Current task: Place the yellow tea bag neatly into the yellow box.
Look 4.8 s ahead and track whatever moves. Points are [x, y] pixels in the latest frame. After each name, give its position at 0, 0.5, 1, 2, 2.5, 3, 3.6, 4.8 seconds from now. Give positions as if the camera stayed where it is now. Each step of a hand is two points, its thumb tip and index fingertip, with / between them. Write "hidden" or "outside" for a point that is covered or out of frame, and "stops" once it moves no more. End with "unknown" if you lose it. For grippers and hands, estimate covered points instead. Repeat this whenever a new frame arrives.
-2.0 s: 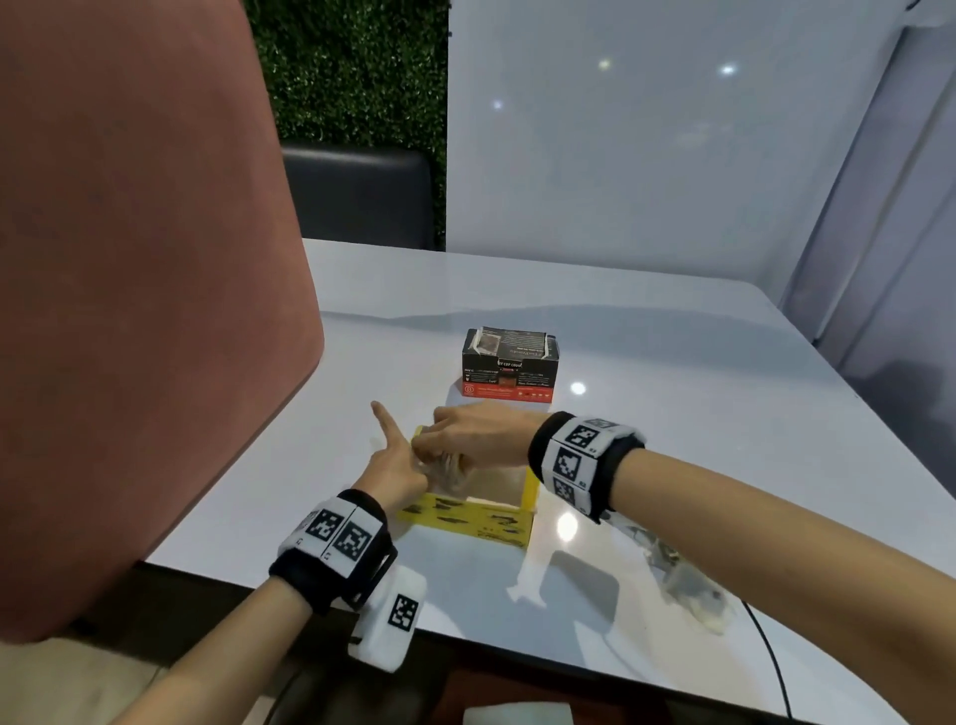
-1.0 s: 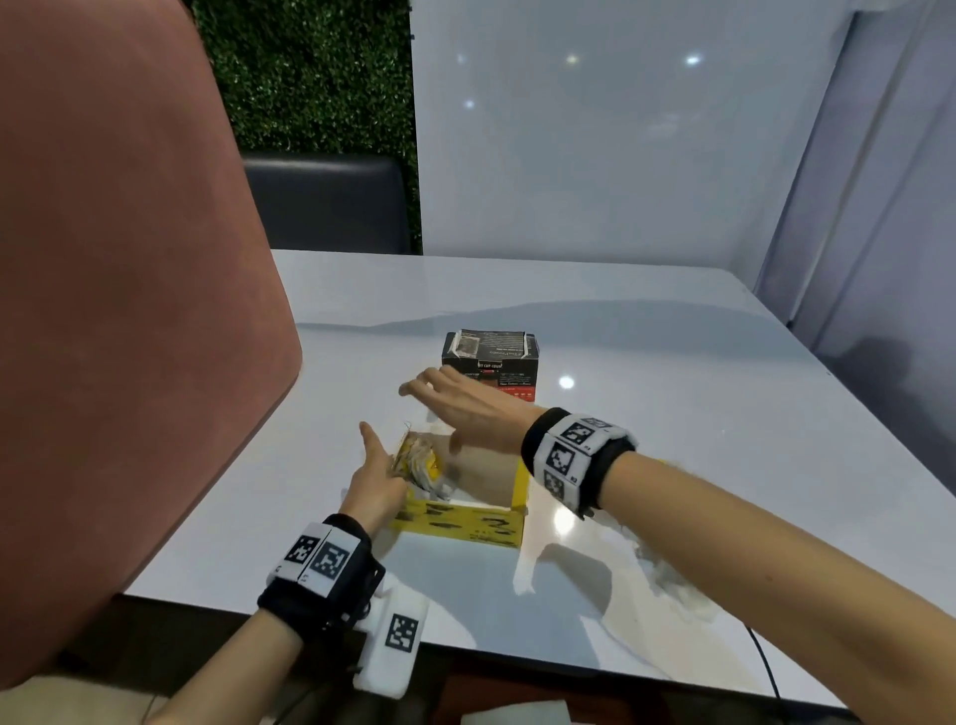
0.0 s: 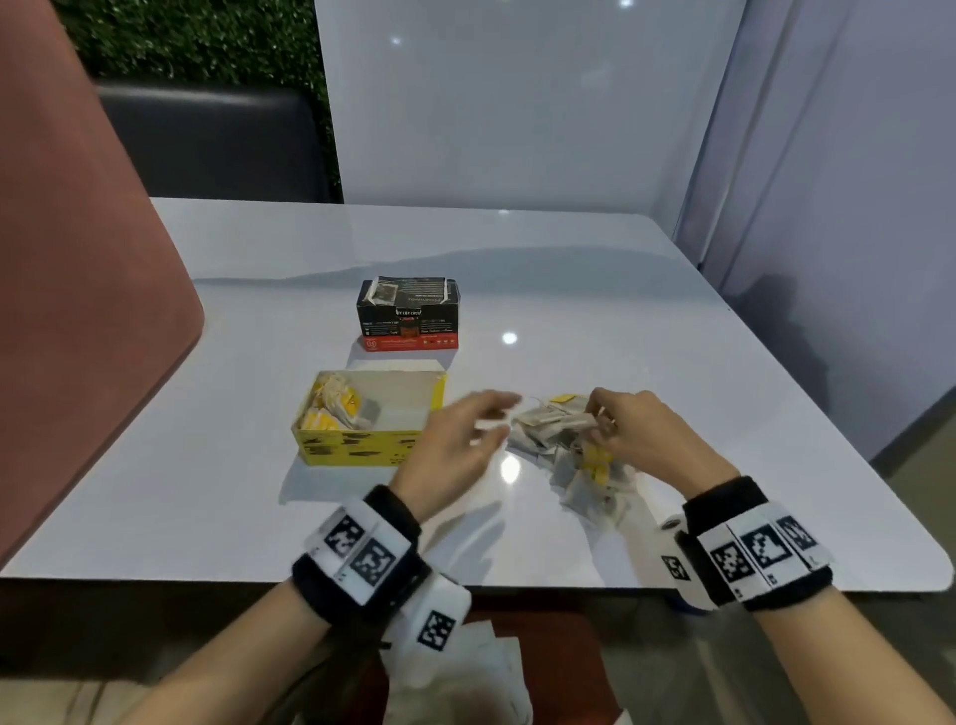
stack of yellow-tagged tea bags: hidden [576, 391] [560, 398] [604, 396] [568, 391] [575, 393] [611, 399] [629, 414]
yellow-tagged tea bag: hidden hidden hidden [545, 389] [536, 375] [536, 369] [546, 370] [527, 409]
left hand: [509, 426]/[524, 398] [563, 364]/[587, 396] [563, 428]/[584, 402] [554, 408]/[556, 394] [564, 396]/[557, 382] [534, 380]/[552, 381] [538, 387]/[554, 376] [513, 412]/[534, 405]
right hand: [588, 429]/[590, 418] [568, 395]/[581, 386] [559, 395]/[567, 378] [601, 375]/[603, 360] [557, 382]/[578, 374] [567, 390]/[585, 385] [627, 381]/[608, 390] [637, 405]/[631, 407]

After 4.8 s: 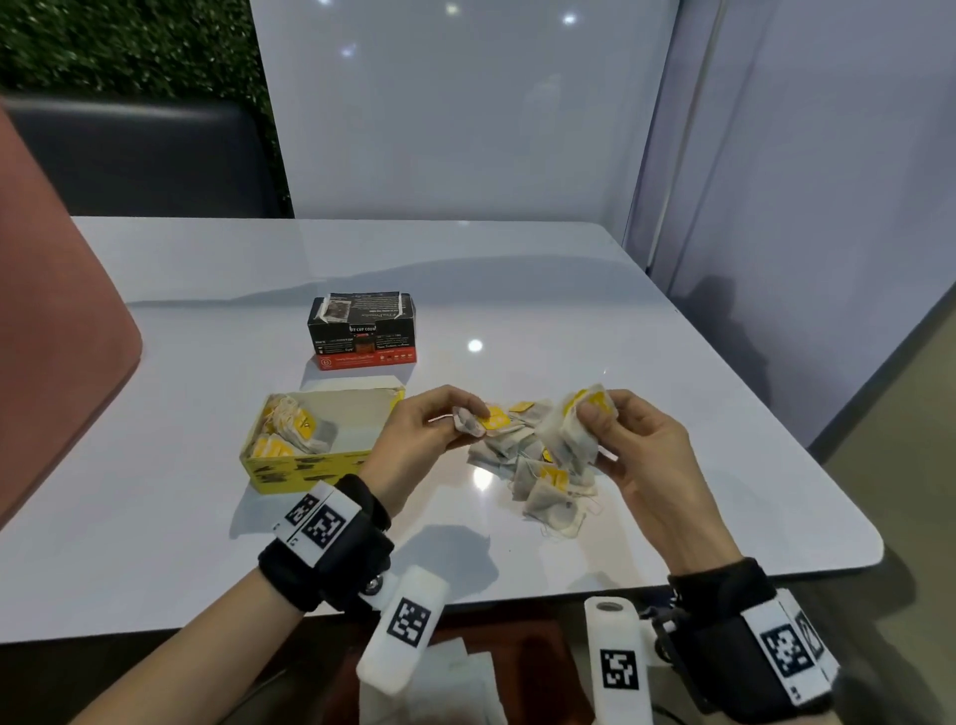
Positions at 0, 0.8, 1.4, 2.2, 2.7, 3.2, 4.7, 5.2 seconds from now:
stack of yellow-tagged tea bags: [580, 422] [532, 465] [517, 437] [507, 436] [466, 454] [465, 449] [437, 421] [326, 429]
left hand: [469, 425]/[489, 417] [483, 407]/[489, 411] [498, 424]/[523, 408] [477, 360]/[531, 436] [460, 383]/[507, 422] [453, 383]/[509, 418] [461, 470]/[439, 377] [280, 493]/[233, 358]
right hand: [586, 412]/[581, 414] [535, 449]/[533, 448] [522, 436]/[519, 427] [509, 428]/[512, 414] [481, 425]/[468, 422] [474, 439]/[463, 427] [434, 448]/[423, 416] [330, 409]/[306, 421]

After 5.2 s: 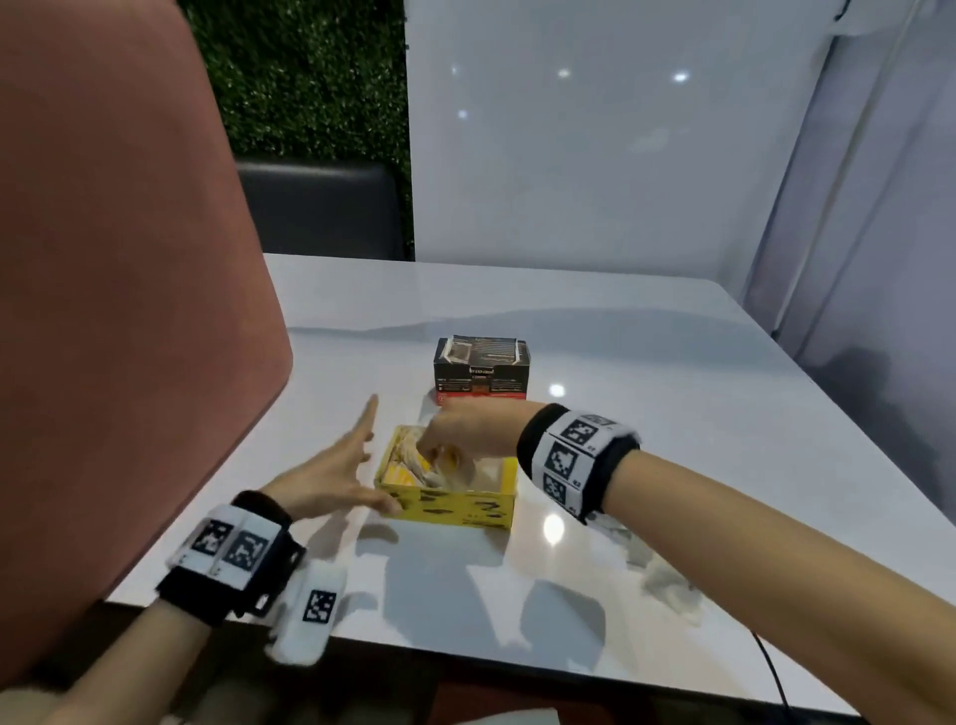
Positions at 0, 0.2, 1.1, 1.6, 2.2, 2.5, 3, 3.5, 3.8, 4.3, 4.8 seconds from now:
stack of yellow-tagged tea bags: [447, 465] [436, 475] [426, 470] stops
stack of yellow-tagged tea bags: hidden hidden hidden hidden hidden hidden [613, 437] [626, 464] [626, 469] [606, 469] [571, 468]
yellow-tagged tea bag: hidden hidden hidden hidden [650, 450] [689, 439] [696, 477] [710, 452] hidden hidden hidden
left hand: [418, 523]/[378, 390] [400, 516]/[383, 411] [390, 502]/[369, 419] [588, 479]/[603, 475] [602, 473]/[594, 462] [631, 488]/[615, 473] [610, 443]/[613, 423] [635, 472]/[641, 461] [628, 459]/[661, 473] [605, 471]/[632, 466] [573, 467]/[596, 460]
right hand: [454, 447]/[431, 455] [449, 469]/[430, 478] [446, 466]/[419, 457] [641, 454]/[657, 458] [670, 465]/[678, 459] [692, 462]/[707, 442] [705, 461]/[691, 452] [707, 454]/[718, 427] [628, 458]/[649, 431] [715, 486]/[691, 473] [710, 473]/[722, 461]

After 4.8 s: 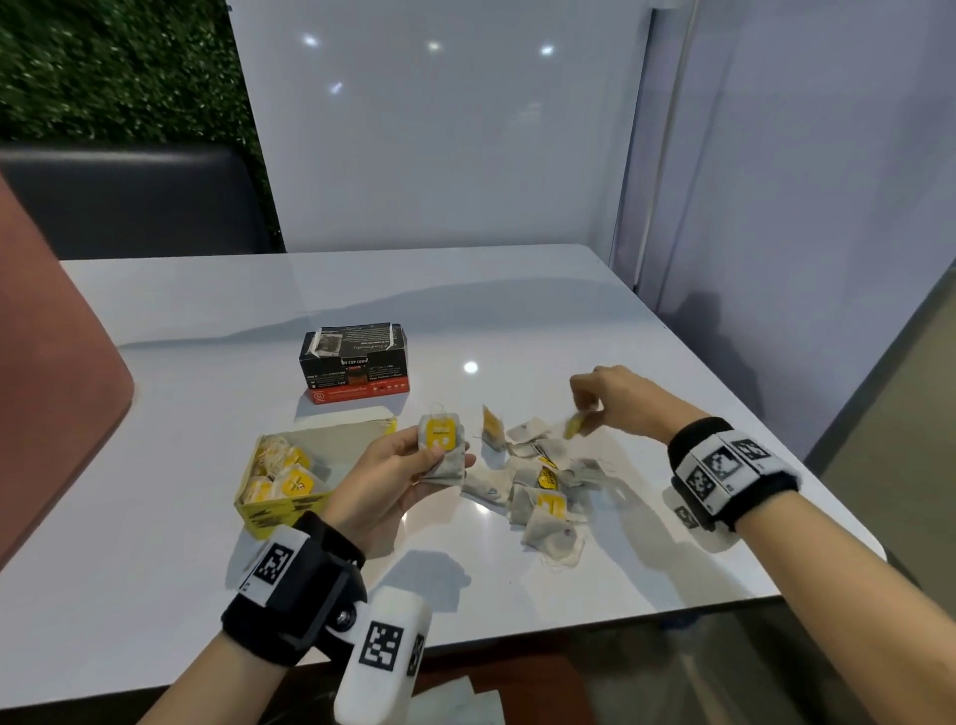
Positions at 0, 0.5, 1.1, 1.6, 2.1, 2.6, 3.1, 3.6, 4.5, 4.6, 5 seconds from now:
stack of yellow-tagged tea bags: [441, 445] [431, 450] [478, 464] [472, 477] [469, 485] [481, 490] [471, 485] [475, 472] [313, 474] stops
yellow-tagged tea bag: [574, 426] [479, 433] [468, 435] hidden hidden hidden hidden hidden hidden hidden hidden
left hand: [443, 444]/[464, 433] [434, 449]/[453, 434] [480, 470]/[506, 450] [473, 478]/[502, 466] [478, 505]/[499, 489] [467, 492]/[502, 489] [468, 465]/[498, 476] [468, 488]/[454, 443] [273, 532]/[228, 426] [272, 526]/[220, 426] [275, 510]/[230, 430]
right hand: [579, 424]/[586, 411] [478, 427]/[496, 433] [478, 441]/[478, 450] [463, 433]/[455, 407] [476, 454]/[472, 457] [492, 481]/[483, 476] [488, 502]/[478, 496] [473, 490]/[458, 433] [337, 464]/[302, 467] [337, 464]/[303, 459] [336, 471]/[304, 456]

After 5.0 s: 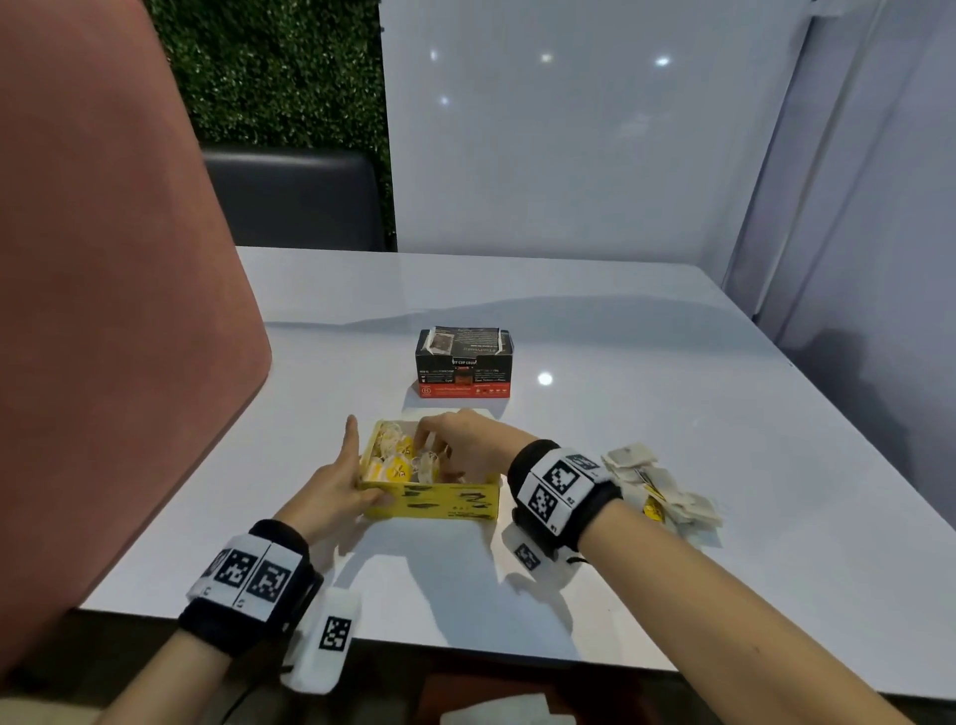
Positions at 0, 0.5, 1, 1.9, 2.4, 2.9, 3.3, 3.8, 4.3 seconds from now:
stack of yellow-tagged tea bags: hidden hidden hidden hidden [615, 530] [581, 499] [571, 494] [585, 502] [582, 494]
yellow-tagged tea bag: hidden hidden hidden hidden hidden [644, 539] [622, 512] [622, 483] hidden
left hand: [388, 492]/[356, 412] [386, 478]/[404, 451] [401, 449]/[420, 419] [588, 484]/[588, 461] [598, 528]/[618, 537] [581, 511]/[584, 498] [575, 499]/[575, 496] [576, 509]/[592, 505] [601, 508]/[585, 491]
right hand: [444, 465]/[416, 446] [437, 461]/[409, 456] [484, 438]/[469, 417] [665, 554]/[673, 551] [656, 496]/[667, 464] [657, 502]/[627, 471] [639, 516]/[623, 510] [642, 480]/[634, 471] [595, 498]/[613, 480]

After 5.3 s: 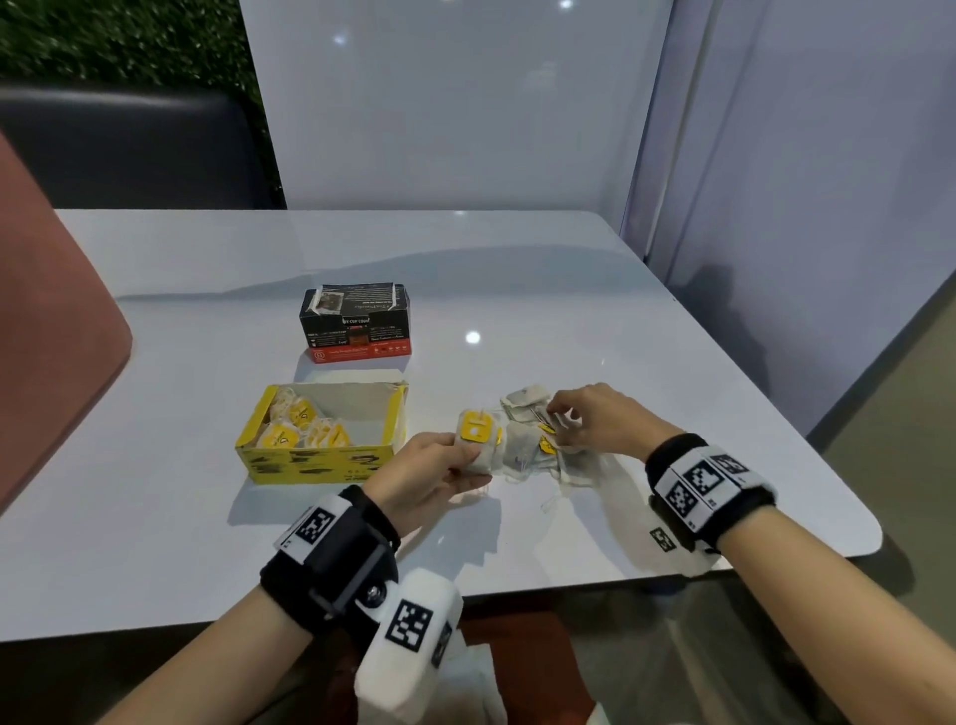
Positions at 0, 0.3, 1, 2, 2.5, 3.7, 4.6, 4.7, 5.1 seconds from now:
stack of yellow-tagged tea bags: [476, 438] [476, 432] [495, 440] [470, 442] [470, 447] [473, 439] [331, 394] [328, 396] [351, 422]
yellow-tagged tea bag: [563, 422] [565, 387] [491, 419] hidden hidden hidden hidden hidden hidden
yellow-tagged tea bag: hidden hidden hidden [525, 386] [468, 429] hidden hidden hidden hidden
left hand: [477, 450]/[494, 453] [483, 434]/[503, 438] [504, 439]/[525, 442] [477, 449]/[494, 452] [477, 460]/[503, 452] [479, 468]/[499, 466] [258, 419]/[235, 359] [254, 427]/[239, 364] [243, 428]/[259, 368]
right hand: [558, 433]/[552, 415] [582, 374]/[567, 375] [485, 414]/[476, 412] [527, 374]/[528, 371] [496, 459]/[481, 453] [463, 457]/[462, 420] [348, 381]/[316, 387] [339, 385]/[303, 393] [352, 412]/[328, 411]

